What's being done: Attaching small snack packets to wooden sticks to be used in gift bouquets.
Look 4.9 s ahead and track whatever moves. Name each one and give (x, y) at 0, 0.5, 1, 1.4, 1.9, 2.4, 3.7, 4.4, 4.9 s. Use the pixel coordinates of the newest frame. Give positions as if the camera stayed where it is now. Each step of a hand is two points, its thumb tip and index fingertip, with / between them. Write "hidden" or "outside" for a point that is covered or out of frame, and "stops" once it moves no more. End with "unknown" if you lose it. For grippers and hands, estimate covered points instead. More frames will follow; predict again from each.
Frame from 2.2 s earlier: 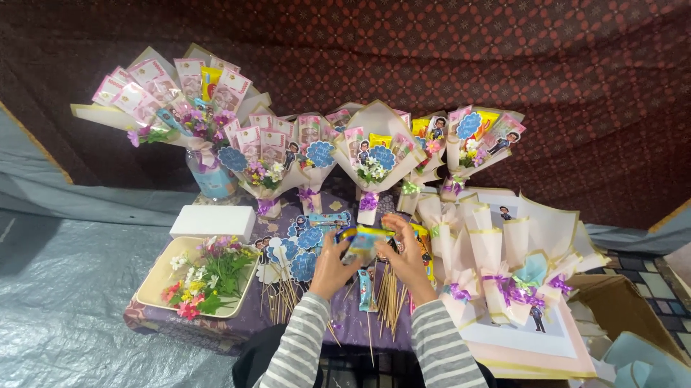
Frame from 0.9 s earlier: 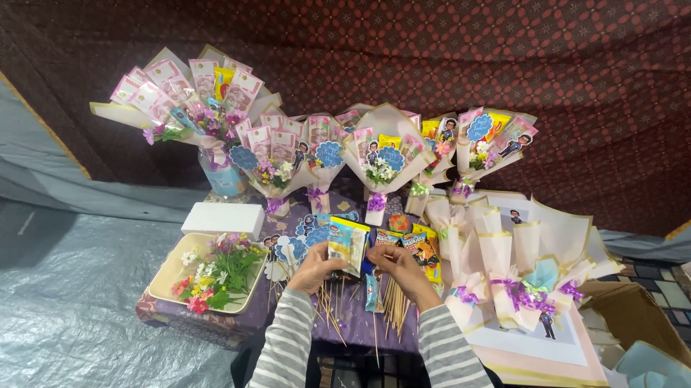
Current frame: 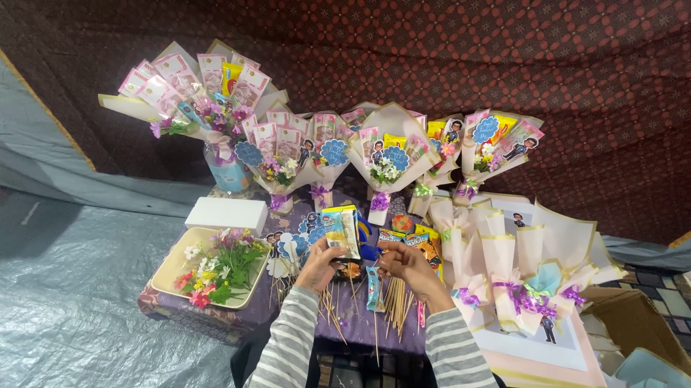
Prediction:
black and yellow cracker packet: (341, 233) (340, 229) (357, 232) (355, 230) (359, 228) (346, 225) (368, 232) (367, 237) (399, 240)
blue tape dispenser: (366, 238) (366, 238) hidden hidden hidden hidden (351, 236) (339, 241) (308, 237)
left hand: (346, 252)/(345, 240) (353, 242)/(349, 238) (362, 248)/(355, 240) (359, 249)/(353, 237) (363, 248)/(357, 236) (358, 234)/(349, 232) (381, 247)/(361, 238) (359, 253)/(349, 244) (312, 242)/(312, 234)
right hand: (379, 263)/(379, 248) (383, 260)/(382, 246) (373, 252)/(380, 227) (369, 248)/(378, 225) (371, 246)/(384, 225) (377, 243)/(388, 230) (368, 254)/(374, 251) (366, 254)/(373, 246) (407, 249)/(419, 244)

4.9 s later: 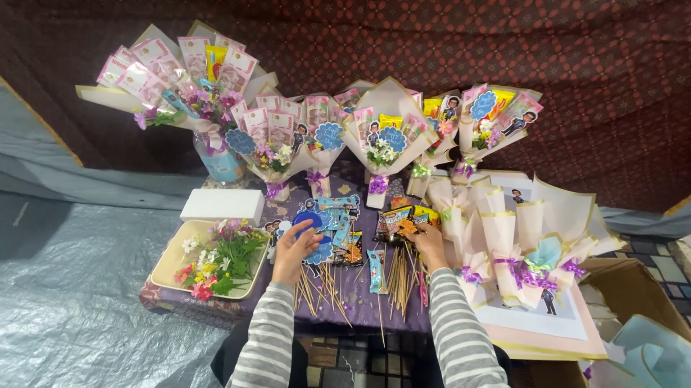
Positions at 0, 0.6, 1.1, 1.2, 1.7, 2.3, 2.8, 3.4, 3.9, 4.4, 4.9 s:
black and yellow cracker packet: (350, 250) (350, 250) (348, 241) (347, 239) (353, 232) (359, 234) (364, 220) (342, 218) (358, 218) (352, 220) (356, 226)
blue tape dispenser: (307, 224) (298, 224) (301, 225) (302, 223) (310, 225) (337, 218) (321, 219) hidden hidden hidden (367, 222)
left hand: (311, 230)/(310, 222) (303, 230)/(302, 222) (307, 230)/(305, 222) (307, 229)/(306, 221) (318, 228)/(316, 222) (359, 239)/(348, 219) (331, 231)/(332, 221) (345, 232)/(337, 228) (360, 234)/(345, 222) (352, 235)/(344, 224) (347, 211)/(362, 222)
right hand: (406, 230)/(418, 225) (361, 251)/(365, 254) (349, 271)/(348, 261) (352, 262)/(349, 255) (379, 232)/(378, 231) (370, 236)/(371, 235) (380, 228)/(380, 228) (395, 231)/(396, 232) (404, 268)/(410, 268) (403, 264)/(409, 276) (398, 277)/(402, 262)

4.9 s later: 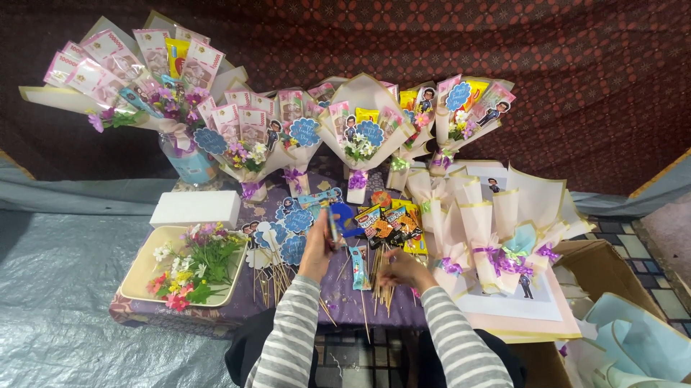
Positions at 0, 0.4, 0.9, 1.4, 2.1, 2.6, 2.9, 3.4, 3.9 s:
black and yellow cracker packet: (331, 225) (320, 229) (342, 243) (343, 247) (356, 239) (360, 246) (359, 246) (353, 236) (312, 211)
blue tape dispenser: (345, 219) (357, 222) (385, 248) (386, 256) (374, 255) hidden hidden hidden hidden
wooden stick: (377, 269) (377, 266) (392, 216) (402, 203) (399, 207) (395, 218) (391, 211) (347, 268) (337, 267)
left hand: (324, 208)/(341, 218) (295, 207)/(343, 211) (323, 217)/(369, 232) (322, 213)/(382, 243) (349, 237)/(353, 241) (364, 256)/(359, 254) (363, 255)/(357, 257) (363, 242)/(356, 247) (328, 214)/(324, 214)
right hand: (380, 272)/(383, 257) (362, 279)/(356, 268) (394, 212)/(394, 213) (386, 213)/(389, 216) (376, 223)/(380, 226) (405, 202)/(424, 186) (396, 203)/(407, 186) (369, 215)/(368, 200) (334, 257)/(333, 256)

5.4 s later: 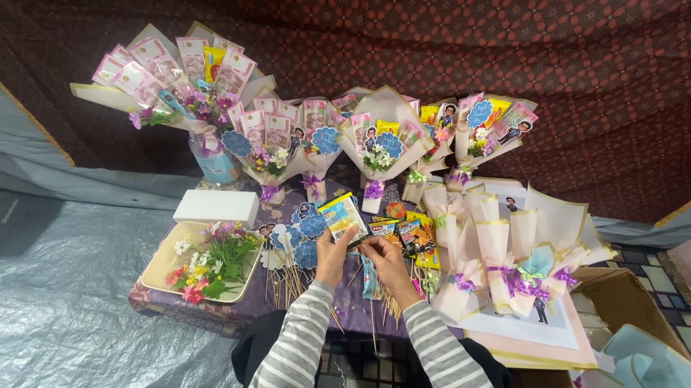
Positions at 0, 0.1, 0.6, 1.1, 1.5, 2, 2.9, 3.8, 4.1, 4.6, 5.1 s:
black and yellow cracker packet: (343, 220) (344, 220) (348, 223) (344, 218) (336, 218) (294, 216) (316, 232) (322, 214) (327, 214) (333, 216) (334, 214)
blue tape dispenser: hidden hidden hidden hidden hidden hidden (341, 238) (349, 216) (351, 214) hidden hidden
left hand: (360, 227)/(351, 224) (360, 226)/(353, 223) (363, 227)/(357, 226) (364, 227)/(354, 222) (357, 232)/(348, 229) (314, 223)/(306, 220) (325, 247)/(319, 240) (334, 224)/(329, 222) (339, 222)/(334, 220) (345, 221)/(341, 218) (345, 224)/(340, 219)
right hand: (359, 245)/(360, 243) (359, 245)/(359, 244) (362, 244)/(363, 245) (363, 243)/(366, 247) (372, 232)/(370, 238) (378, 246)/(379, 246) (344, 247)/(345, 251) (369, 238)/(370, 233) (369, 237)/(369, 226) (384, 225)/(392, 210) (361, 239)/(372, 213)

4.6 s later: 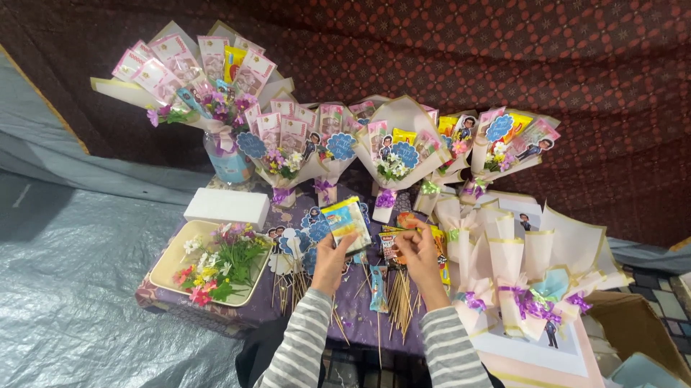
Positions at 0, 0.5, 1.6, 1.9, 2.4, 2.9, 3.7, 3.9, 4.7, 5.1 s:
black and yellow cracker packet: (347, 225) (348, 224) (348, 226) (349, 227) (353, 230) (350, 230) (374, 244) (377, 246) (371, 243) (341, 224)
left hand: (359, 232)/(354, 228) (358, 235)/(353, 228) (369, 246)/(358, 233) (369, 244)/(357, 236) (369, 245)/(361, 240) (365, 250)/(355, 240) (384, 267)/(364, 240) (383, 264)/(362, 239) (371, 254)/(361, 248) (346, 230)/(334, 233)
right hand: (397, 238)/(407, 222) (374, 251)/(387, 225) (365, 251)/(370, 254) (364, 252)/(368, 256) (368, 251)/(372, 257) (366, 253)/(375, 251) (369, 247)/(378, 246) (374, 241)/(387, 239) (374, 245)/(375, 247) (360, 269)/(359, 269)

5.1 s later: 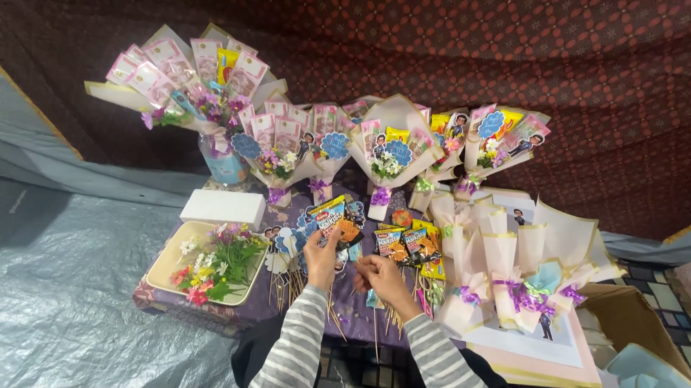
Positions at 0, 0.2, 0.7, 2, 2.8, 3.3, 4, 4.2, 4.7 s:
black and yellow cracker packet: (336, 223) (341, 224) (355, 223) (351, 241) (401, 236) (372, 230) stops
blue tape dispenser: hidden hidden (331, 231) hidden (328, 230) (300, 230) (355, 269) (355, 275) (359, 275)
light blue snack bar: hidden hidden hidden hidden (355, 232) (355, 232) (363, 220) (374, 227) (400, 236)
left hand: (340, 228)/(329, 232) (344, 233)/(336, 235) (355, 234)/(341, 229) (353, 247)/(347, 238) (331, 235)/(330, 230) (304, 234)/(303, 230) (357, 267)/(357, 268) (359, 274)/(358, 267) (370, 238)/(371, 241)
right hand: (355, 267)/(354, 267) (359, 263)/(353, 265) (364, 255)/(361, 253) (364, 256)/(369, 254) (392, 245)/(397, 245) (349, 264)/(356, 248) (390, 228)/(391, 225) (399, 231)/(401, 227) (411, 238)/(415, 237)

